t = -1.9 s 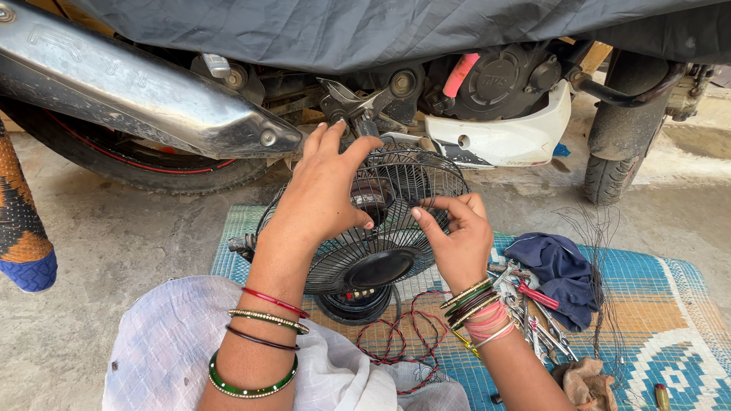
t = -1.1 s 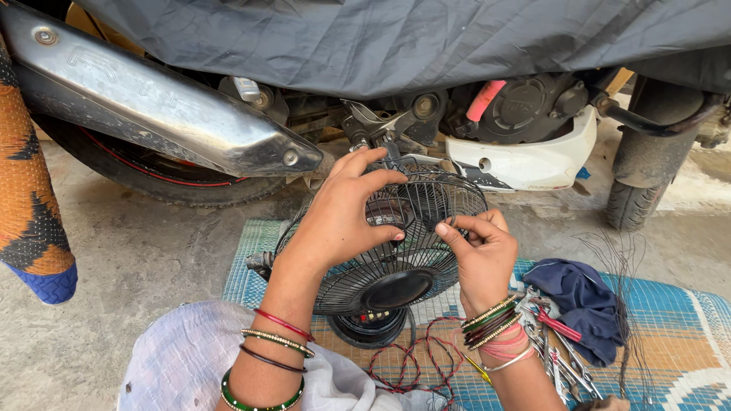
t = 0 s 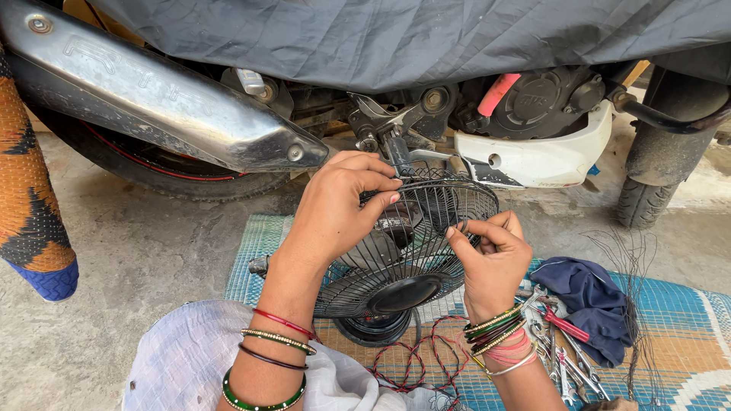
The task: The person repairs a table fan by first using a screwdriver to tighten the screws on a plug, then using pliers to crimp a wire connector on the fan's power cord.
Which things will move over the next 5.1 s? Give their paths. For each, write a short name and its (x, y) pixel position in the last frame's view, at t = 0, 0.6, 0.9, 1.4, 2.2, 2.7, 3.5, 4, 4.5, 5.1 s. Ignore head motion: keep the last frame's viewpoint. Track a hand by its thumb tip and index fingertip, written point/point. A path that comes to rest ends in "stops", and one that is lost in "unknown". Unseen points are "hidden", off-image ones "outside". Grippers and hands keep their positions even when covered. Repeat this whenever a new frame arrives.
black table fan with wire guard: (383, 249) (387, 251) (388, 249) (393, 259) (393, 255) (393, 251) (394, 262) (388, 261) stops
short thin black wire piece: (455, 225) (452, 220) (451, 220) (449, 218) (444, 226) (438, 219) (440, 228) (460, 243) (431, 247) (415, 228)
right hand: (447, 232)/(458, 225) (444, 227)/(454, 223) (441, 225)/(450, 222) (442, 223)/(452, 220) (439, 233)/(449, 228) (434, 226)/(444, 219) (441, 238)/(450, 229) (496, 226)/(492, 194) (449, 241)/(441, 227) (426, 228)/(427, 220)

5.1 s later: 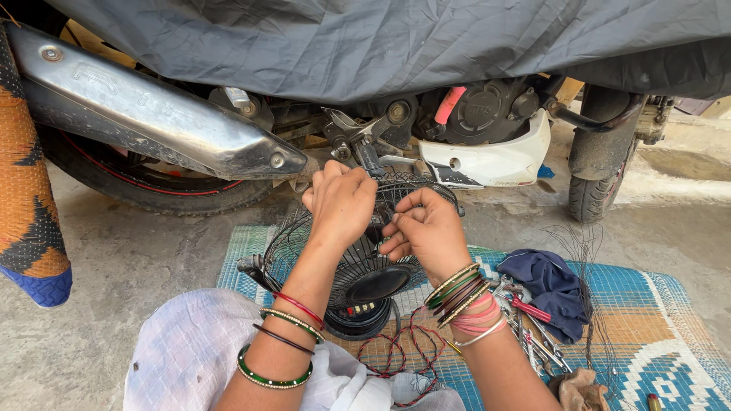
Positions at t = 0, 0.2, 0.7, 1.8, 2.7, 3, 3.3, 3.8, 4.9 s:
short thin black wire piece: (388, 217) (383, 215) (379, 218) (384, 205) (383, 197) (385, 201) (383, 202) (380, 197) (382, 194)
left hand: (369, 182)/(370, 188) (368, 181)/(370, 184) (368, 180)/(371, 187) (376, 201)/(376, 201) (371, 189)/(373, 189) (370, 191)/(371, 194) (369, 190)/(371, 186) (364, 183)/(363, 169) (381, 181)/(377, 178)
right hand: (398, 215)/(398, 209) (387, 220)/(389, 214) (382, 227)/(387, 219) (387, 211)/(404, 201) (391, 204)/(395, 198) (397, 209)/(400, 205) (395, 213)/(398, 214) (391, 206)/(398, 210) (387, 204)/(400, 203)

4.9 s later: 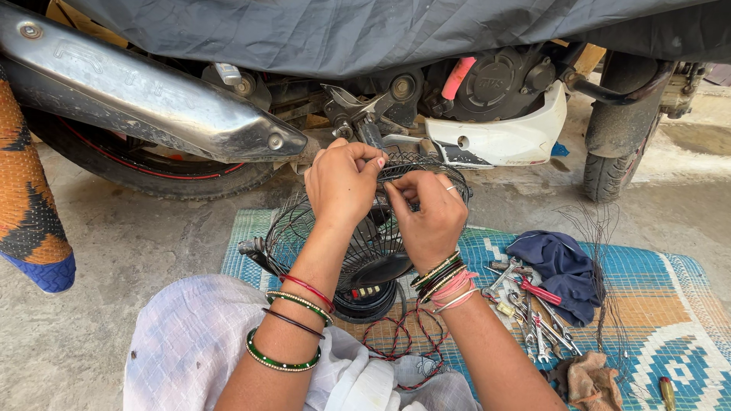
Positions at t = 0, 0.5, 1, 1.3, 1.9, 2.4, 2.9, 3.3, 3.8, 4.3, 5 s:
short thin black wire piece: (384, 175) (383, 167) (385, 160) (387, 158) (386, 163) (388, 162) (393, 156) (394, 151) (396, 149) stops
left hand: (383, 161)/(379, 158) (381, 159)/(386, 150) (385, 176)/(389, 150) (384, 173)/(380, 150) (379, 166)/(379, 160) (383, 154)/(381, 154) (387, 145)/(389, 141) (388, 143)/(394, 137) (387, 147)/(393, 138) stops
right hand: (389, 185)/(403, 184) (387, 173)/(409, 174) (384, 158)/(409, 147) (388, 155)/(403, 142) (394, 167)/(407, 163) (397, 175)/(395, 162) (398, 165)/(403, 157) (397, 160)/(400, 154) (397, 155)/(403, 148) (401, 155)/(408, 148) (400, 144)/(398, 149)

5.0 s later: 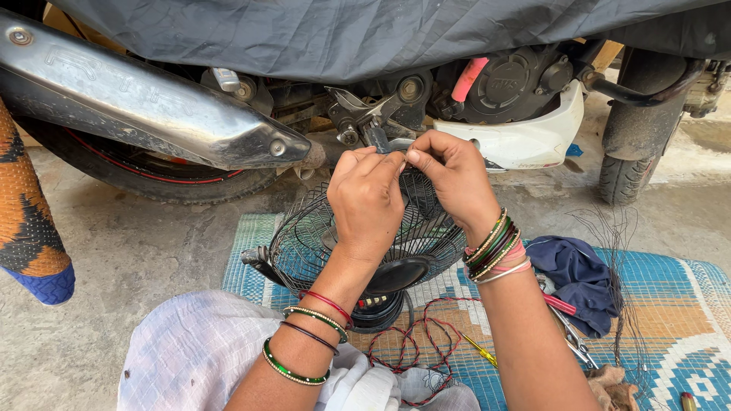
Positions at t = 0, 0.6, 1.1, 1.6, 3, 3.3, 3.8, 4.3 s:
black table fan with wire guard: (370, 236) (372, 238) (372, 239) (373, 237) (389, 245) stops
left hand: (399, 163)/(402, 153) (414, 184)/(422, 163) (402, 186)/(389, 171) (411, 187)/(397, 171) (405, 178)/(398, 183) (402, 177)/(401, 178) (394, 177)/(389, 185) (395, 174)/(389, 181)
right hand: (409, 155)/(407, 160) (396, 158)/(402, 164) (402, 153)/(404, 163) (402, 153)/(404, 160) (530, 183)/(520, 178) (565, 279)/(568, 283) (554, 377)/(568, 381) (524, 383)/(544, 394)

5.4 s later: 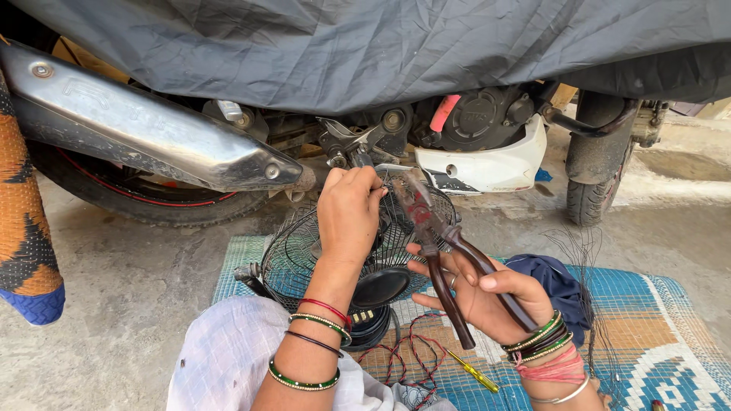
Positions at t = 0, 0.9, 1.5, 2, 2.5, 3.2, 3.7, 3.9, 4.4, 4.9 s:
pliers with dark red handles: (440, 245) (437, 251) (437, 250) (432, 248) (424, 249) (423, 250) (412, 251) (412, 253) (415, 253) (427, 247)
left hand: (384, 189)/(375, 187) (383, 194)/(377, 186) (376, 195)/(380, 184) (374, 195)/(379, 184) (373, 188)/(362, 168) (368, 189)/(362, 158) (365, 185)/(359, 157) (366, 185)/(360, 158) (368, 180)/(364, 161) (371, 180)/(365, 161)
right hand: (487, 280)/(475, 279) (493, 265)/(484, 275) (498, 261)/(486, 272) (492, 261)/(479, 271) (482, 269)/(466, 276) (482, 276)/(465, 280) (465, 284)/(449, 286) (464, 288)/(449, 288) (469, 284)/(452, 288) (486, 262)/(462, 269)

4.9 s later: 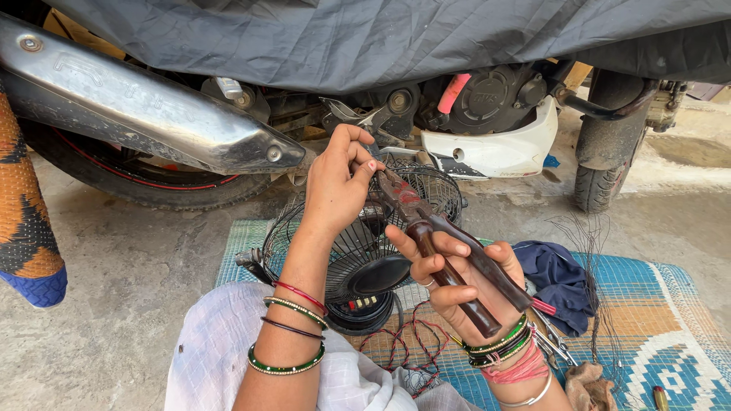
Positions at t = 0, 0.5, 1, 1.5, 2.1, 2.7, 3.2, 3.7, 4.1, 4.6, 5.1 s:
pliers with dark red handles: (429, 231) (436, 229) (435, 230) (431, 233) (424, 241) (423, 238) (422, 239) (422, 243) stops
left hand: (372, 161)/(366, 141) (358, 157)/(348, 124) (372, 170)/(382, 151) (378, 163)/(378, 152) (387, 161)/(375, 131) (394, 175)/(392, 133) (383, 147)/(381, 128) (383, 162)/(385, 122) (392, 154)/(386, 164) (381, 157)/(378, 154) (385, 153)/(378, 156)
right hand: (492, 246)/(466, 254) (494, 249)/(469, 254) (493, 248)/(468, 259) (491, 251)/(473, 265) (485, 261)/(469, 272) (483, 259)/(463, 268) (478, 263)/(454, 269) (479, 269)/(456, 278) (484, 273)/(461, 281) (478, 282)/(457, 292) (477, 276)/(456, 284)

